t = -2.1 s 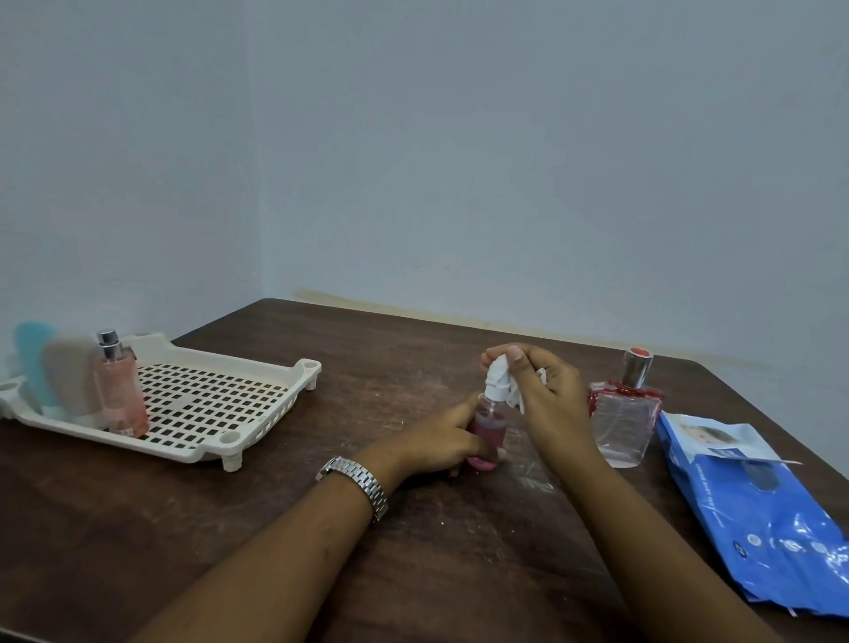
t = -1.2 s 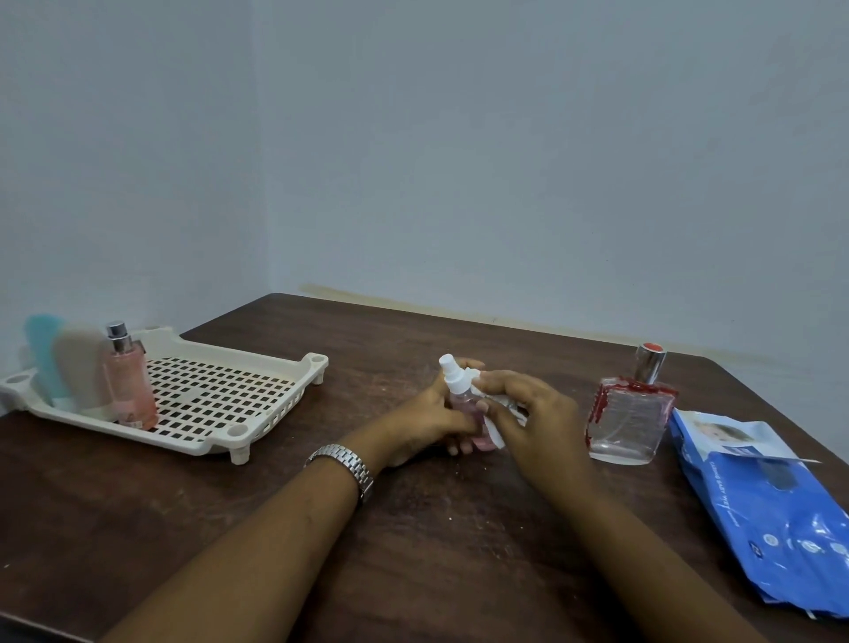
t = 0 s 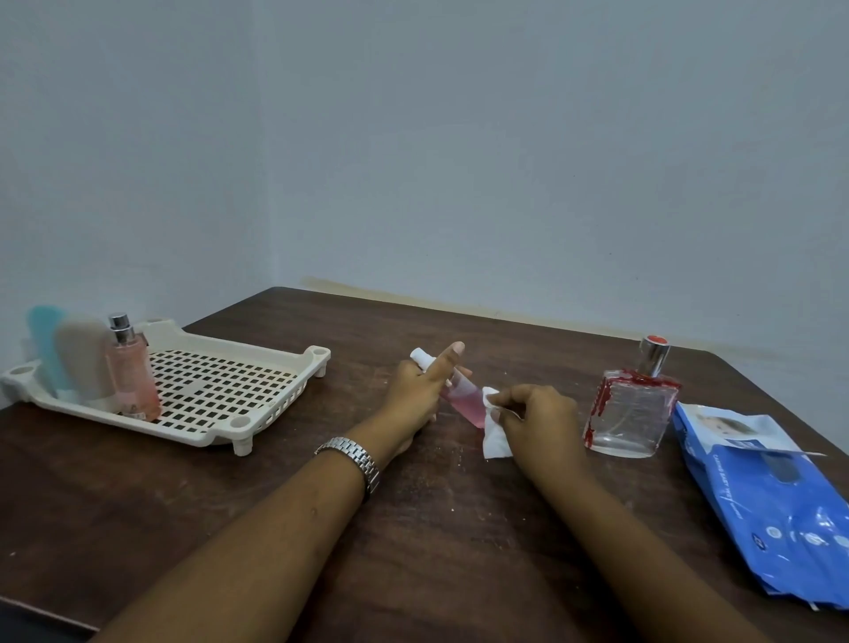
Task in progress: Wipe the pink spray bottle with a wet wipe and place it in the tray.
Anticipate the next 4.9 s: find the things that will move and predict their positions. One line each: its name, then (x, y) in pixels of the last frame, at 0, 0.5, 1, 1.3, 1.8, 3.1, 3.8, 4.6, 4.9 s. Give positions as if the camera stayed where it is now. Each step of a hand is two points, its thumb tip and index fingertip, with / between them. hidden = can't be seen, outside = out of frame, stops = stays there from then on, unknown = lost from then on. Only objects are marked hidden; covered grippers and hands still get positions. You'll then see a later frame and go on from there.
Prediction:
pink spray bottle: (458, 392) (450, 388) (455, 391) (452, 393) (461, 398) (468, 404) (457, 395) (446, 405) (440, 397)
white wet wipe: (495, 426) (462, 422) (496, 422) (476, 415) (503, 420) (496, 401) (505, 428) (477, 416) (490, 415)
left hand: (459, 341)/(468, 376) (464, 342)/(456, 387) (455, 339)/(449, 377) (464, 344)/(458, 383) (457, 355)/(457, 385) (470, 346)/(470, 397) (452, 346)/(452, 382) (433, 348)/(419, 366) (422, 347)/(411, 364)
right hand: (497, 403)/(492, 386) (461, 404)/(446, 394) (496, 406)/(483, 396) (477, 399)/(459, 391) (498, 404)/(482, 396) (480, 383)/(472, 374) (496, 396)/(490, 391) (471, 420)/(453, 408) (481, 420)/(474, 415)

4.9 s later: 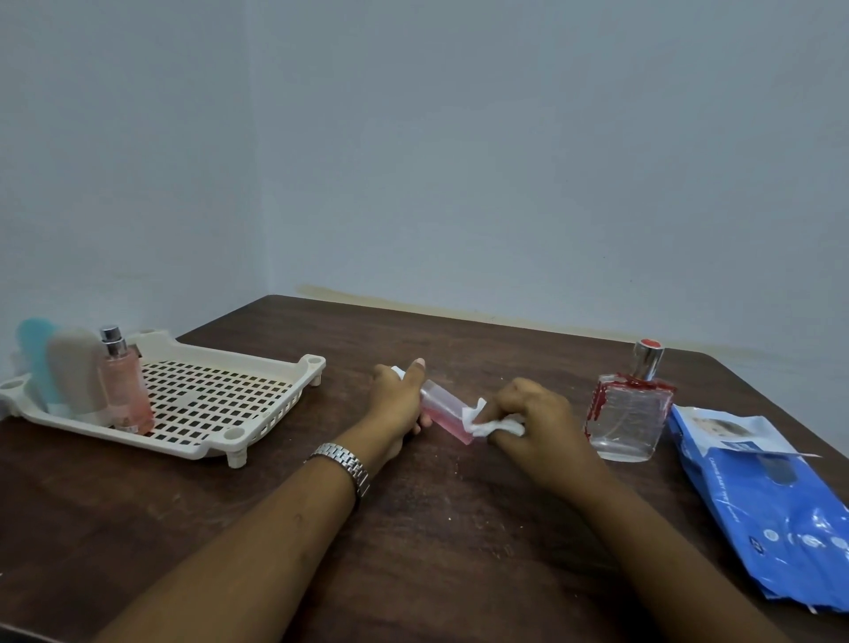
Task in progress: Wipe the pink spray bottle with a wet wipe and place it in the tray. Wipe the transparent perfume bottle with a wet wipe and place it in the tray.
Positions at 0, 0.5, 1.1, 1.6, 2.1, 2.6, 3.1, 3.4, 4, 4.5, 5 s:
pink spray bottle: (436, 406) (440, 377) (447, 378) (457, 378) (403, 383) (255, 361) (196, 391) (180, 391) (165, 389) stops
white wet wipe: (487, 423) (504, 396) (494, 408) (508, 400) (511, 399) (358, 394) (326, 413) (322, 416) (316, 425) (357, 414) (722, 402)
left hand: (418, 355)/(407, 372) (402, 341)/(399, 354) (424, 332)/(404, 338) (436, 339)/(422, 354) (401, 347)/(375, 357) (266, 329)/(250, 305) (198, 363)/(186, 338) (184, 359)/(176, 334) (158, 358)/(160, 324) (222, 316)/(233, 280) (608, 346)/(608, 326)
right hand: (478, 429)/(471, 423) (481, 401)/(488, 383) (482, 403)/(496, 392) (498, 396)/(509, 396) (502, 400)/(504, 395) (361, 407)/(343, 394) (326, 420)/(309, 411) (322, 423)/(305, 415) (317, 430)/(298, 423) (334, 422)/(342, 417) (710, 398)/(714, 373)

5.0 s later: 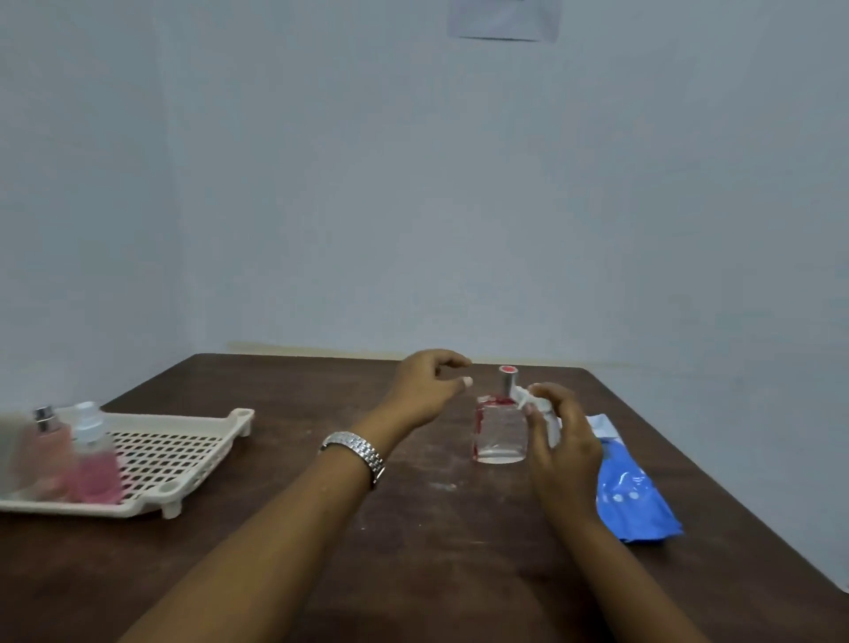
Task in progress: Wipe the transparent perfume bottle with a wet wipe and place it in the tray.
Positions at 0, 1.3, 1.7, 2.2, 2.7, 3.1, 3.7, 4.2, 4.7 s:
clear perfume bottle with red trim: (503, 424) (379, 425) stops
white wet wipe: (539, 408) (420, 367) (396, 369) (401, 363) (382, 368) (381, 370) (408, 367) (382, 386) (392, 385)
left hand: (470, 376)/(471, 361) (401, 388)/(397, 378) (391, 395)/(394, 382) (390, 394)/(395, 386) (390, 391)/(397, 387) (390, 393)/(396, 386) (391, 394)/(388, 385) (393, 400)/(379, 383) (368, 384)/(383, 387)
right hand: (532, 406)/(532, 389) (417, 360)/(416, 351) (393, 363)/(379, 362) (395, 360)/(387, 345) (384, 364)/(375, 354) (385, 367)/(372, 359) (404, 361)/(392, 346) (397, 402)/(382, 391) (399, 394)/(391, 386)

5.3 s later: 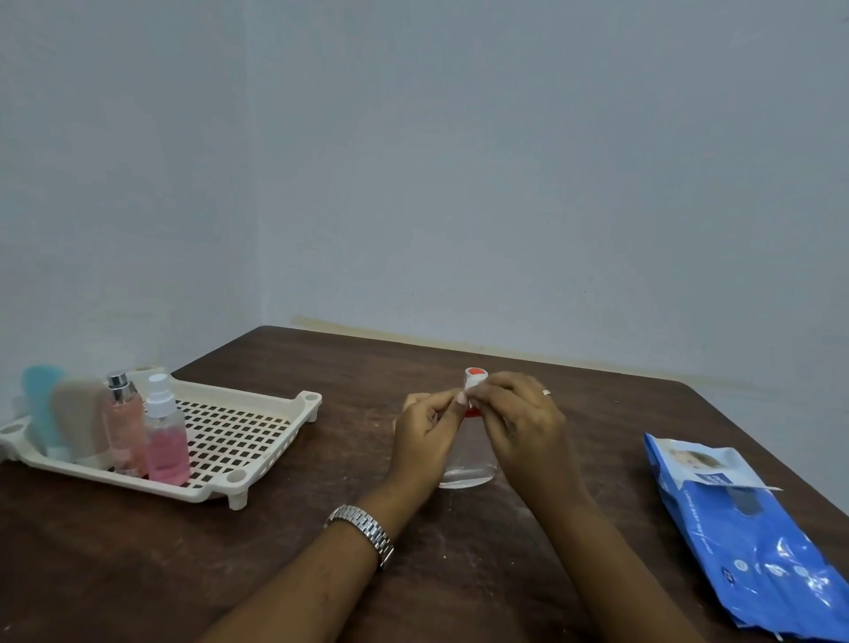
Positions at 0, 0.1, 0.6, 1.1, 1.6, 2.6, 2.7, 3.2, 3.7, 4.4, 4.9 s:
clear perfume bottle with red trim: (470, 439) (470, 438) (471, 446) (465, 448) (452, 445) (454, 450) (454, 450) (461, 451) (462, 449) stops
white wet wipe: (475, 387) (478, 392) (505, 402) (495, 412) (493, 425) (494, 419) (493, 420) (494, 425) (495, 423) (472, 381) (472, 383)
left hand: (469, 389)/(481, 390) (471, 394)/(478, 385) (490, 407)/(489, 398) (483, 411)/(464, 368) (462, 393)/(468, 392) (455, 385)/(472, 370) (458, 386)/(472, 372) (471, 391)/(478, 361) (474, 392)/(482, 372) (484, 411)/(477, 383) (485, 409)/(476, 384)
right hand: (484, 401)/(475, 390) (485, 407)/(477, 397) (490, 396)/(490, 392) (485, 400)/(487, 397) (475, 415)/(475, 412) (473, 408)/(472, 400) (474, 412)/(473, 404) (483, 397)/(475, 387) (483, 397)/(482, 390) (483, 392)/(467, 384) (486, 385)/(470, 376)

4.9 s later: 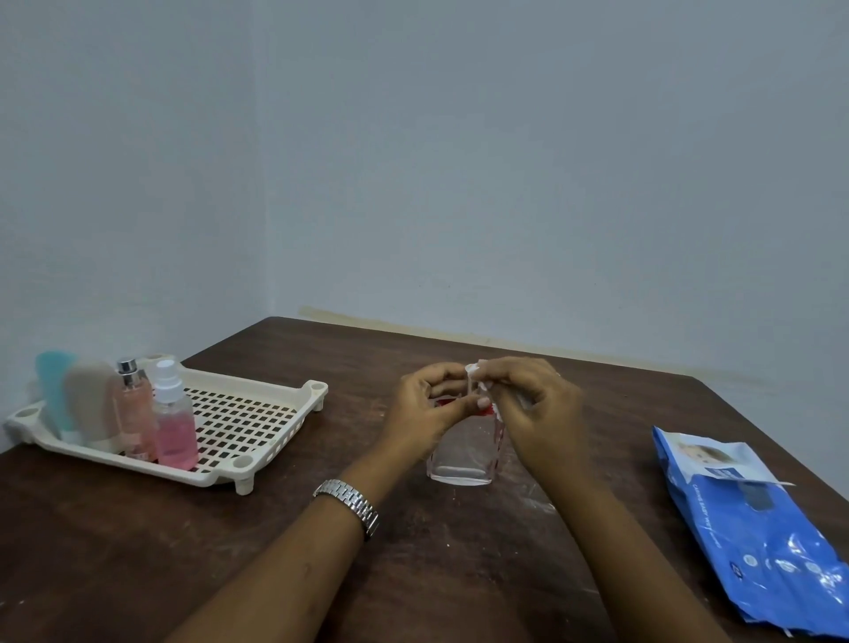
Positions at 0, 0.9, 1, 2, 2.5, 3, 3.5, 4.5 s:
clear perfume bottle with red trim: (466, 435) (465, 435) (464, 435) (467, 434) (460, 432) (455, 438) (446, 441) (449, 445)
white wet wipe: (476, 374) (467, 375) (472, 374) (498, 387) (475, 406) (506, 407) (475, 427) (473, 413)
left hand: (489, 401)/(480, 376) (480, 393)/(478, 374) (487, 395)/(477, 380) (499, 398)/(475, 379) (464, 374)/(473, 369) (484, 391)/(475, 373) (465, 364)/(475, 363) (468, 366)/(469, 368)
right hand: (490, 377)/(475, 367) (473, 375)/(453, 363) (478, 371)/(460, 358) (494, 380)/(501, 358) (480, 409)/(471, 401) (482, 396)/(502, 389) (458, 410)/(473, 414) (452, 394)/(466, 389)

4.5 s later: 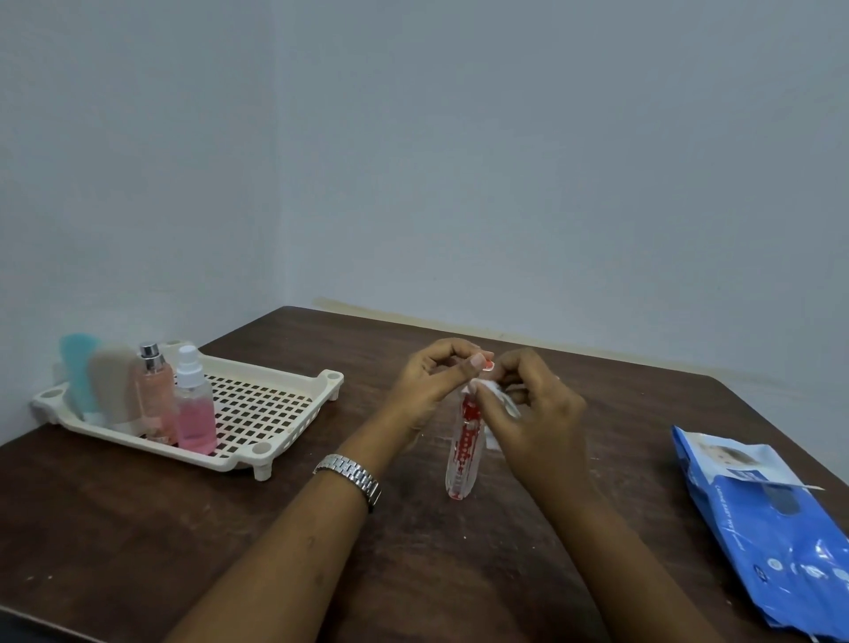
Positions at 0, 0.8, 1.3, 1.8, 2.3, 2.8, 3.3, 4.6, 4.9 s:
white wet wipe: (495, 403) (483, 414) (485, 371) (487, 407) (474, 401) (484, 381) (488, 405) (542, 426) (539, 424)
left hand: (489, 356)/(490, 359) (433, 315)/(494, 354) (424, 322)/(481, 338) (426, 325)/(488, 356) (437, 335)/(488, 373) (479, 363)/(473, 402) (471, 370)/(474, 386) (500, 370)/(489, 344) (508, 405)/(470, 343)
right hand: (473, 384)/(489, 379) (467, 395)/(486, 387) (461, 366)/(453, 347) (476, 408)/(464, 405) (478, 405)/(466, 397) (479, 384)/(478, 361) (478, 397)/(475, 391) (527, 386)/(518, 389) (527, 382)/(521, 384)

